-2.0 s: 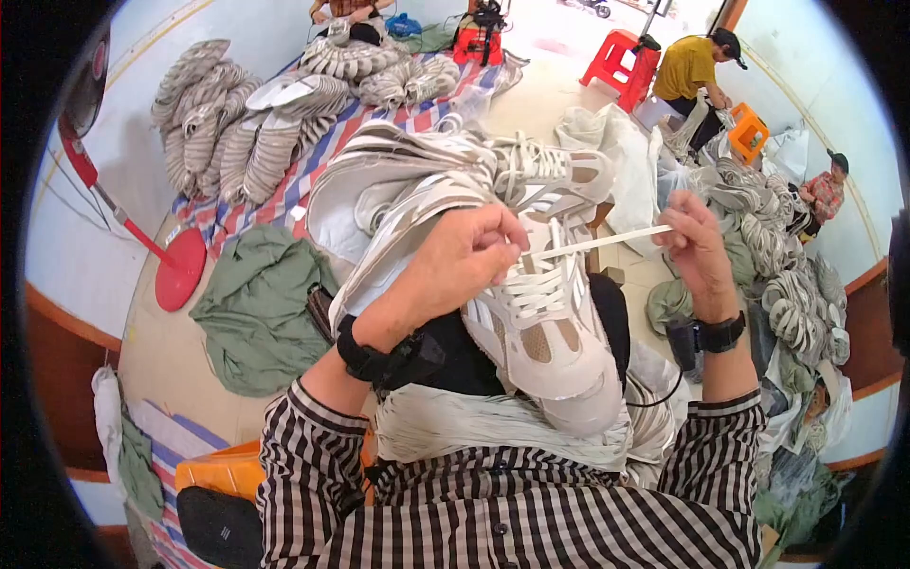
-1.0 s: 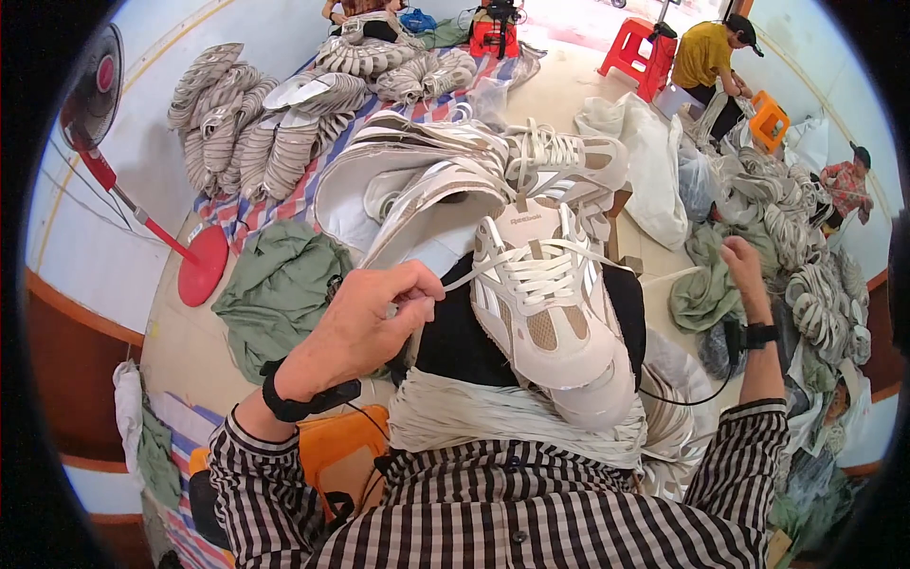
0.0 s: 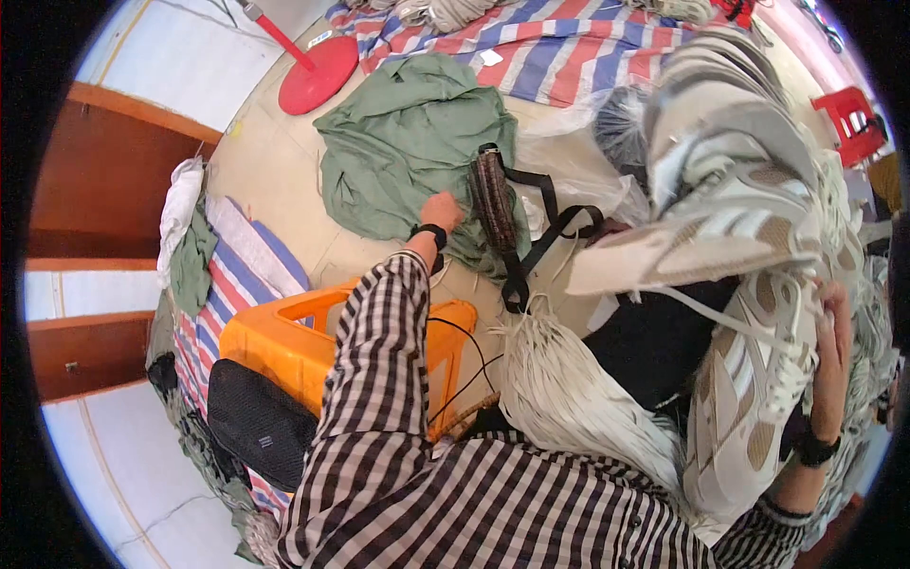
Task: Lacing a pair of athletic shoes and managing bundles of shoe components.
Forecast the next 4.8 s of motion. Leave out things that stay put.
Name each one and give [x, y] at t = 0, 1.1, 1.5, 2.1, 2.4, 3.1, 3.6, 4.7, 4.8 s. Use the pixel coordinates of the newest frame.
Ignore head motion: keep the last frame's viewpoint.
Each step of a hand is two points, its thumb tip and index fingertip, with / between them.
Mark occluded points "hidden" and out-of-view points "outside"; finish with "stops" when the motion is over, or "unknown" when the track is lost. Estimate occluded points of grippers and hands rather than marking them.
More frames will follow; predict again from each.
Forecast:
beige and white sneaker upper: [754, 373] [767, 415] [778, 440] [769, 445] [750, 392] [786, 373] stops
large crumpled white tissue: hidden hidden hidden [536, 228] [522, 188] [622, 43] [810, 437] [770, 471] [767, 474]
left hand: [456, 209]/[451, 208] [542, 218]/[540, 216] [531, 227]/[529, 216] [526, 213]/[523, 215] [514, 170]/[507, 173] [600, 8]/outside [826, 428]/[839, 397] [779, 478]/[777, 459] [781, 477]/[779, 458]
right hand: [820, 320]/[817, 298] [838, 336]/[847, 304] [841, 353]/[852, 328] [832, 350]/[841, 319] [818, 314]/[814, 291] [832, 390]/[844, 345] [809, 461]/[789, 424] [784, 488]/[799, 467] [788, 492]/[811, 475]

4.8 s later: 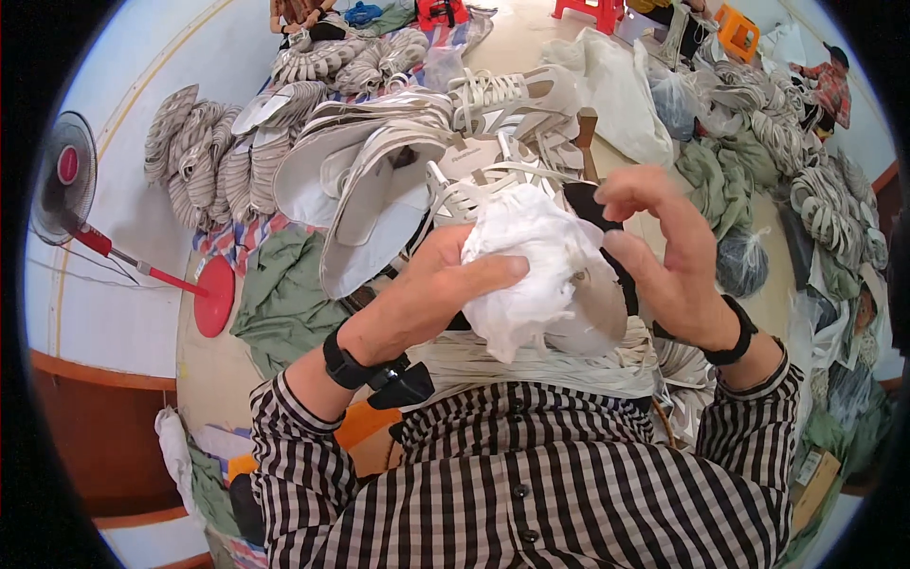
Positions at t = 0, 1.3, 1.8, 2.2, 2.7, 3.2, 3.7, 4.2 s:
large crumpled white tissue: [526, 267] [502, 272] [175, 200] [337, 258] [370, 286] hidden hidden hidden
small piece of white tissue: hidden [569, 304] [606, 182] [600, 185] [633, 197] [528, 324] [616, 419] hidden
left hand: [524, 254]/[545, 249] [471, 244]/[506, 251] [155, 224]/[158, 205] [333, 256]/[337, 261] [388, 298]/[382, 292] [185, 207]/[189, 190] [570, 433]/[625, 386] outside
right hand: [593, 253]/[590, 215] [594, 293]/[571, 280] [632, 167]/[614, 149] [609, 193]/[594, 166] [657, 183]/[651, 179] [564, 329]/[539, 309] [651, 433]/[628, 396] outside

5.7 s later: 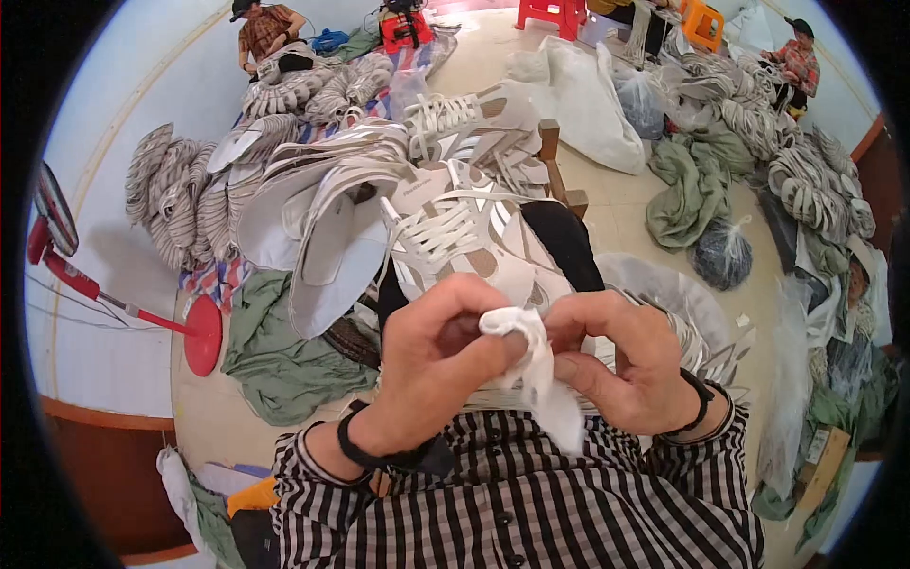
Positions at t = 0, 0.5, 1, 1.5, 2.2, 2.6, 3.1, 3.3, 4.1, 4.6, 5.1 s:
small piece of white tissue: [533, 367] [543, 312] [679, 241] [644, 264] [603, 288] [613, 220] [602, 222] stops
left hand: [515, 344]/[508, 314] [518, 321]/[534, 292] [432, 293]/[447, 283] [377, 290]/[386, 285] [372, 296]/[375, 284] [380, 301]/[384, 303] [395, 292]/[403, 283] [388, 299]/[396, 285] [367, 278]/[362, 265] [315, 299]/[317, 276] [232, 336]/[233, 322]
right hand: [550, 365]/[544, 336] [552, 320]/[561, 276] [685, 238]/[683, 246] [576, 392]/[579, 388] [618, 287]/[626, 274] [622, 231]/[624, 226] [660, 231]/[663, 216] [598, 234]/[596, 211] [536, 204]/[523, 186] [600, 176]/[584, 164] [693, 176]/[686, 168]

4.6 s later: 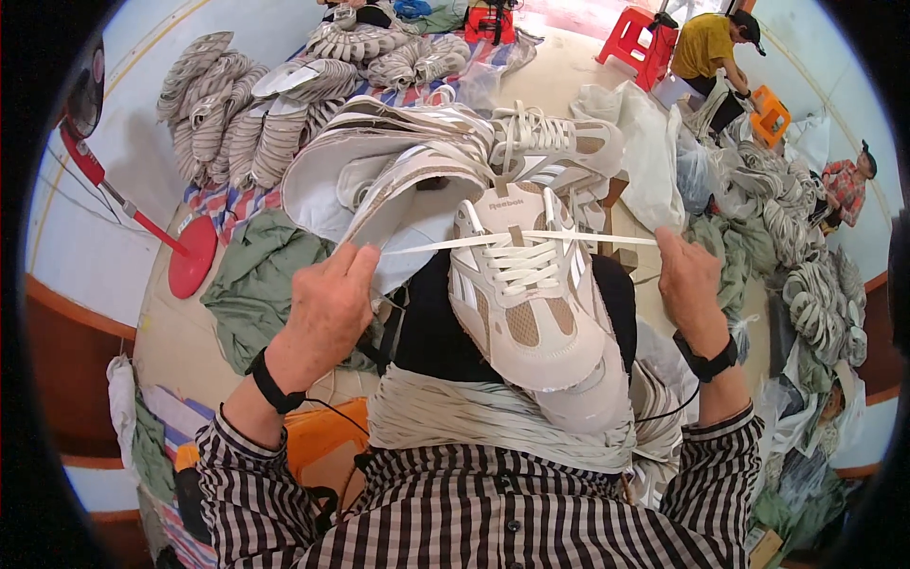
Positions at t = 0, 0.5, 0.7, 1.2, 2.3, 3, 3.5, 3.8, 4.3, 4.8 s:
left hand: [357, 278]/[371, 255] [244, 284]/[251, 270] [185, 273]/[186, 264] [128, 286]/[131, 288] [438, 251]/[438, 247] [444, 265]/[446, 256] [465, 256]/[470, 251] [467, 257]/[469, 250] [478, 249]/[478, 236] [457, 243]/[490, 211]
right hand: [671, 253]/[663, 237] [739, 277]/[736, 267] [763, 297]/[761, 290] [782, 307]/[780, 299] [577, 242]/[574, 236] [583, 247]/[577, 230] [574, 234]/[577, 233] [577, 232]/[582, 233] [579, 233]/[576, 229] [559, 225]/[543, 210]

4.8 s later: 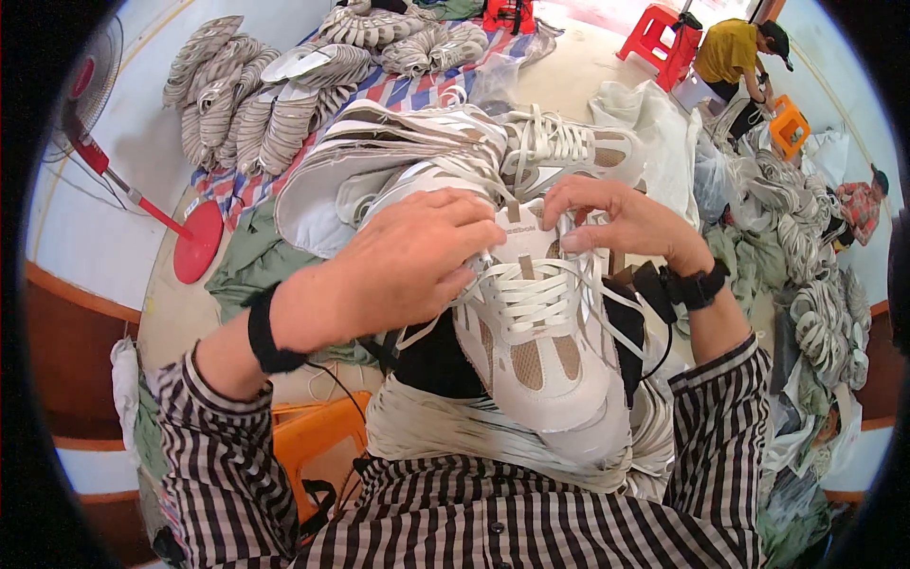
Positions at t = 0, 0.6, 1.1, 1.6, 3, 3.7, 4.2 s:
beige and white sneaker upper: [532, 313] [503, 325] [488, 314] [489, 298] [520, 295] [535, 311] [534, 310]
flat white shoelace: [529, 287] [524, 290] [504, 292] [491, 282] [572, 285] [538, 265] [536, 263]
left hand: [461, 264]/[498, 233] [456, 284]/[460, 272] [450, 271]/[463, 268] [464, 260]/[465, 257] [774, 68]/[760, 48] [496, 256]/[489, 253] [455, 243]/[445, 245]
right hand: [571, 246]/[554, 228] [575, 286]/[555, 253] [535, 256]/[533, 252] [524, 246]/[526, 242] [599, 303]/[595, 280] [626, 245]/[629, 250] [638, 213]/[618, 225]

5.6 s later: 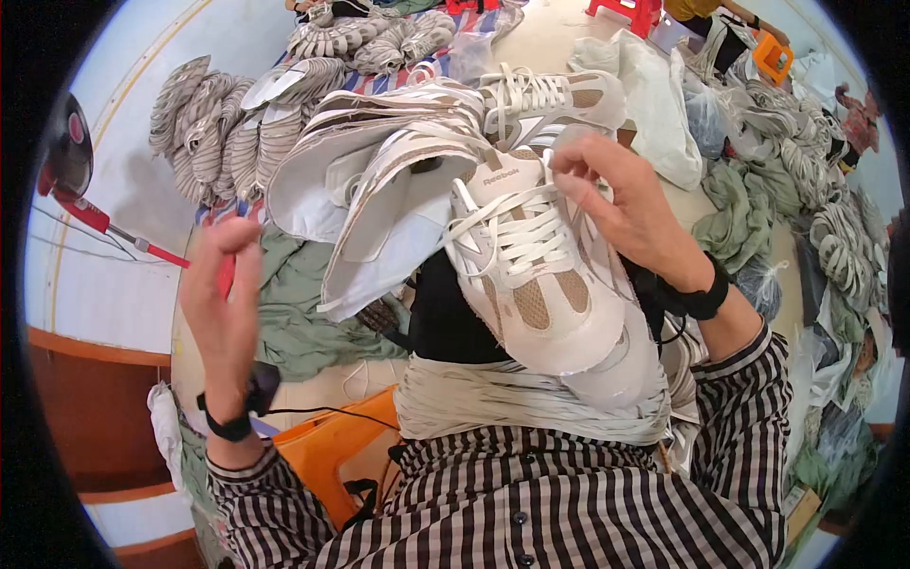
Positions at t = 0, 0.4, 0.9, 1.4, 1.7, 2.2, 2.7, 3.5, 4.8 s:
flat white shoelace: [523, 225] [516, 226] [516, 211] [518, 215] [525, 212] [515, 218] [517, 213] [515, 210] [514, 203]
left hand: [262, 258]/[263, 240] [467, 255]/[459, 247] [461, 230]/[465, 217] [447, 244]/[445, 237] [421, 225]/[428, 233] [449, 233]/[446, 205] [445, 209]/[458, 205] [409, 231]/[420, 201] [258, 343]/[258, 336]
right hand: [561, 184]/[566, 182] [534, 182]/[537, 174] [645, 111]/[633, 99] [665, 79]/[658, 74] [633, 128]/[630, 126] [543, 176]/[540, 163] [546, 166]/[544, 156] [610, 154]/[607, 150] [755, 192]/[750, 189]

